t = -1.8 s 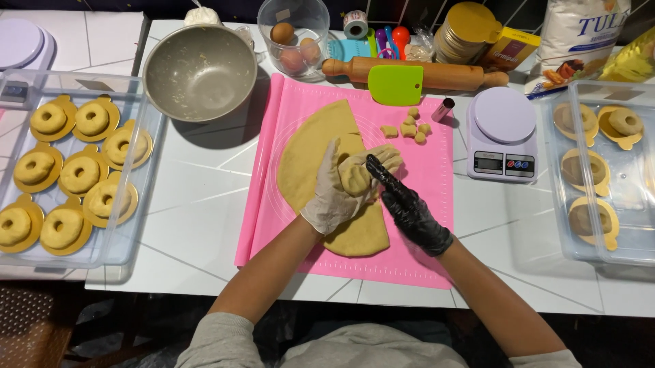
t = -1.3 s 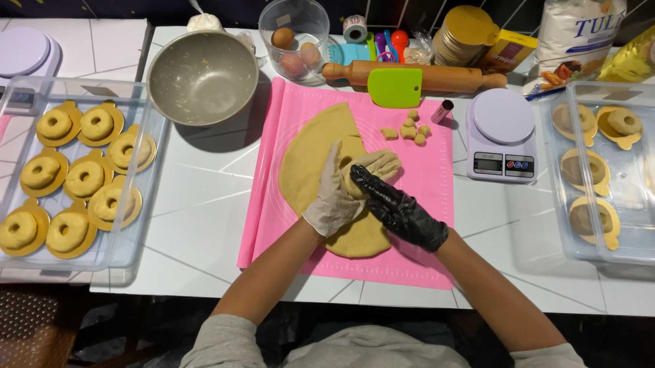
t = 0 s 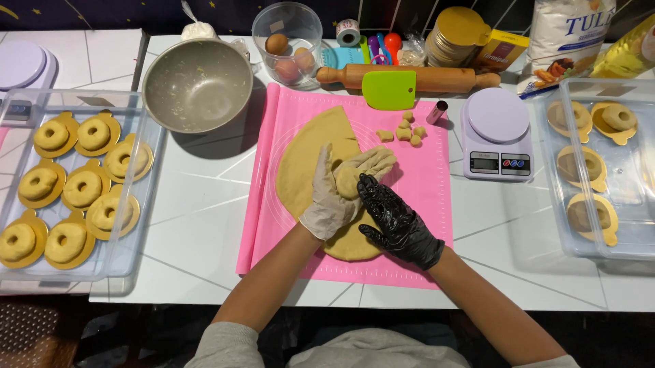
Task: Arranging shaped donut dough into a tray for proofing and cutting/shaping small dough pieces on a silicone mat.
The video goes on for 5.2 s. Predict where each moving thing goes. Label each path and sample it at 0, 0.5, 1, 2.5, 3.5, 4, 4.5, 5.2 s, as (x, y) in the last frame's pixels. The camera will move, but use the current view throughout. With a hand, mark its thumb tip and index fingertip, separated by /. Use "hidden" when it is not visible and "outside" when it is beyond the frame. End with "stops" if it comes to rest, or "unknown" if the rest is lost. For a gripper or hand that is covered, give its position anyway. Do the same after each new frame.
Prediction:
left hand: (336, 146)/(382, 155) (338, 146)/(380, 154) (339, 147)/(380, 153) (334, 152)/(378, 154) (327, 152)/(374, 153) (326, 156)/(376, 153) (334, 150)/(381, 152) (344, 153)/(385, 154)
right hand: (359, 225)/(358, 192) (360, 223)/(349, 194) (354, 222)/(343, 203) (360, 222)/(352, 202) (361, 222)/(352, 202) (361, 222)/(349, 197) (358, 214)/(351, 190) (353, 213)/(348, 194)

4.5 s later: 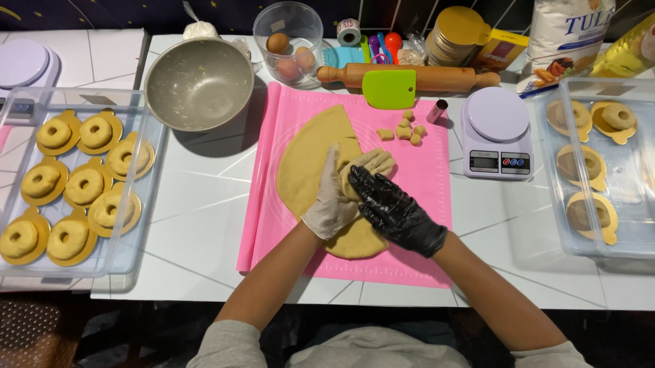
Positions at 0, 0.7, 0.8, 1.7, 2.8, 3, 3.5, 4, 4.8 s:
round piece of dough: (352, 182) (356, 185) (355, 183) (353, 183) (359, 187) (362, 185) (374, 179) (377, 153) (379, 157)
left hand: (335, 147)/(382, 149) (345, 150)/(387, 151) (347, 151)/(389, 152) (341, 146)/(381, 152) (341, 146)/(384, 156) (341, 148)/(378, 159) (352, 129)/(370, 131) (386, 145)/(382, 140) (376, 152)/(375, 146)
right hand: (359, 210)/(352, 186) (355, 210)/(350, 191) (363, 206)/(357, 184) (363, 209)/(353, 193) (363, 191)/(357, 179) (368, 182)/(366, 159) (374, 175)/(378, 162) (388, 145)/(388, 133) (392, 147)/(390, 132)

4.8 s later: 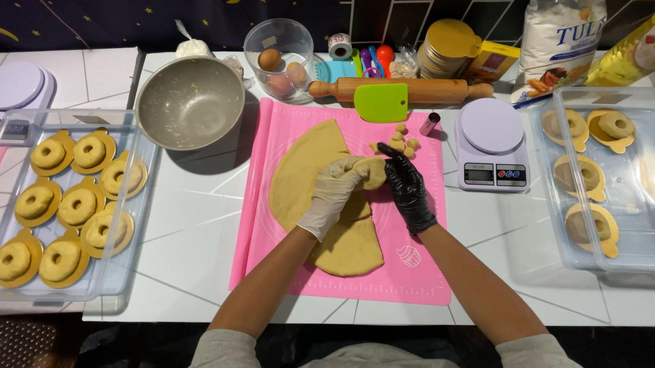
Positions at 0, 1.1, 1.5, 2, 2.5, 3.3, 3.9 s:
right hand: (383, 163)/(381, 148) (379, 165)/(380, 151) (376, 171)/(379, 163) (377, 169)/(380, 162) (376, 169)/(376, 158) (375, 170)/(382, 149) (374, 172)/(375, 156)

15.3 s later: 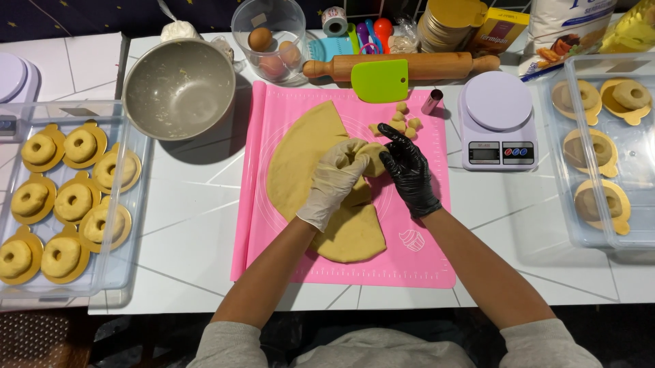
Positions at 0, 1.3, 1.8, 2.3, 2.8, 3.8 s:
left hand: (366, 155)/(362, 143) (368, 152)/(361, 146) (366, 149)/(362, 143) (367, 146)/(363, 139) (380, 156)/(370, 138) (375, 155)/(370, 140)

